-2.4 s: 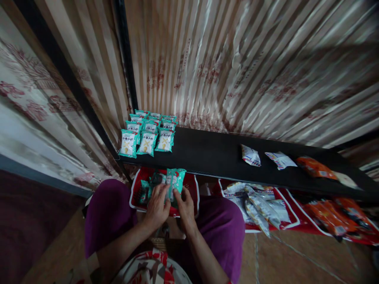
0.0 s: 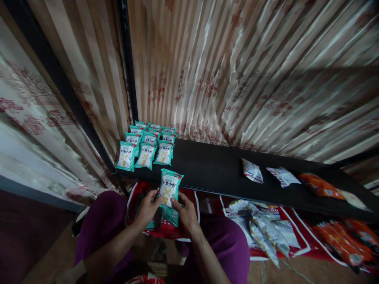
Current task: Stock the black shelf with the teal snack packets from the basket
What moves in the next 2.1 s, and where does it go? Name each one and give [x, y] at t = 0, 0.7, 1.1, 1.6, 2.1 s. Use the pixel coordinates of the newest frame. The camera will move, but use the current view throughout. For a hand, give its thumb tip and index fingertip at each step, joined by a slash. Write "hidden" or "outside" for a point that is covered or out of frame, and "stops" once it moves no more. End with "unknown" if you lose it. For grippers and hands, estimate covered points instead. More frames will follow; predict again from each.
teal snack packet: [169, 189] [171, 164] [170, 162] [168, 161] [166, 161]
left hand: [163, 197]/[160, 193] [166, 190]/[168, 175] [162, 188]/[164, 174] [161, 186]/[163, 174] [160, 185]/[161, 173]
right hand: [172, 198]/[171, 193] [173, 172]/[173, 169] [171, 169]/[171, 165] [170, 168]/[170, 163] [168, 167]/[169, 161]

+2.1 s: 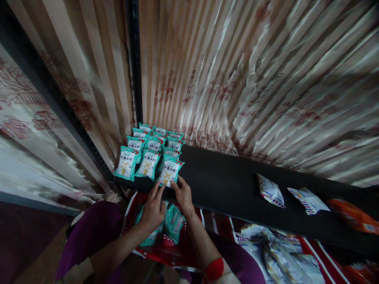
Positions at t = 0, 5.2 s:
left hand: [161, 202]/[164, 187] [170, 217]/[166, 222]

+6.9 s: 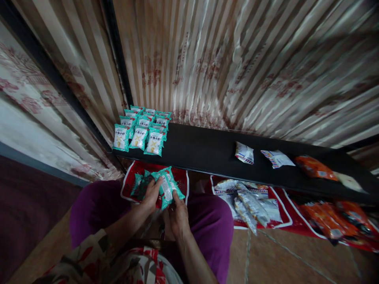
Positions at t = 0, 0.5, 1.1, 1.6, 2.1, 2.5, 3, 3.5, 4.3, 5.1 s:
teal snack packet: [168, 186] [166, 184] [164, 184] [163, 187] [161, 181] [164, 180] [174, 178] [181, 165] [187, 140] [184, 125]
left hand: [163, 177]/[164, 181] [160, 175]/[160, 180] [159, 178]/[158, 180] [161, 178]/[161, 178] [162, 171]/[162, 171] [165, 172]/[164, 172] [174, 168]/[176, 169] [179, 160]/[175, 156] [180, 147]/[180, 141] [180, 131]/[180, 129]
right hand: [175, 191]/[172, 190] [169, 190]/[170, 187] [169, 200]/[169, 188] [165, 206]/[159, 192] [166, 201]/[163, 190] [168, 189]/[173, 181] [172, 181]/[172, 180] [179, 169]/[179, 168] [186, 144]/[186, 144] [183, 129]/[186, 128]

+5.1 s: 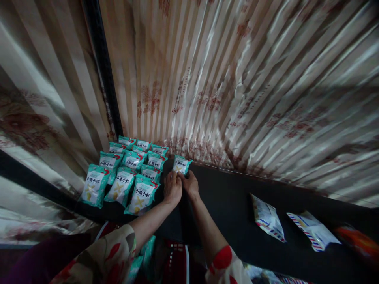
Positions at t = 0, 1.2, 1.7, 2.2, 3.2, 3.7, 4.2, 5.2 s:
teal snack packet: [181, 167] [174, 160] [175, 159] [172, 162] stops
teal snack packet: hidden hidden hidden hidden [125, 254] [126, 256] [124, 266] [132, 281]
left hand: [177, 178]/[176, 173] [175, 172]/[172, 166] [175, 173]/[174, 169] [173, 184]/[176, 180] [112, 280]/[114, 258] outside/[117, 279] unknown
right hand: [180, 173]/[183, 171] [176, 162]/[178, 163] [178, 167]/[182, 163] [180, 179]/[178, 175] outside/[123, 269] outside/[122, 277] outside/[135, 265] outside/[134, 282]

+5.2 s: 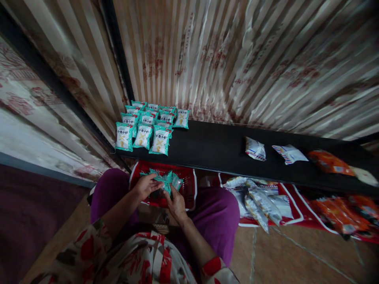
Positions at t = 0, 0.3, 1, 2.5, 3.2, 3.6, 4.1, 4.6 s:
teal snack packet: [165, 182] [164, 183] [170, 182] [176, 180] [176, 178] [182, 170] [189, 156] [189, 142]
left hand: [157, 174]/[158, 177] [158, 171]/[161, 177] [168, 187]/[166, 187] [170, 190]/[168, 179] [167, 188]/[166, 175] [173, 180]/[172, 169] [177, 166]/[178, 158] [182, 158]/[183, 149]

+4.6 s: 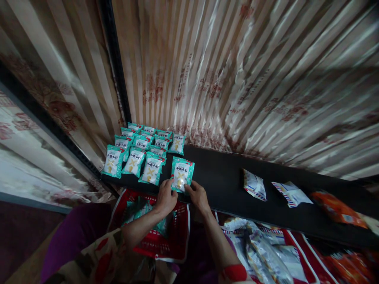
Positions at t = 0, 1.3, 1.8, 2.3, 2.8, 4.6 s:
teal snack packet: [181, 174] [179, 150] stops
left hand: [173, 192]/[175, 181] [180, 167]/[180, 159] [179, 167]/[179, 159] [179, 167]/[180, 159] [178, 177]/[184, 173] [141, 215]/[138, 215]
right hand: [186, 184]/[185, 184] [182, 158]/[181, 159] [182, 158]/[180, 157] [182, 159]/[182, 154] [186, 170]/[183, 166] [141, 224]/[139, 214]

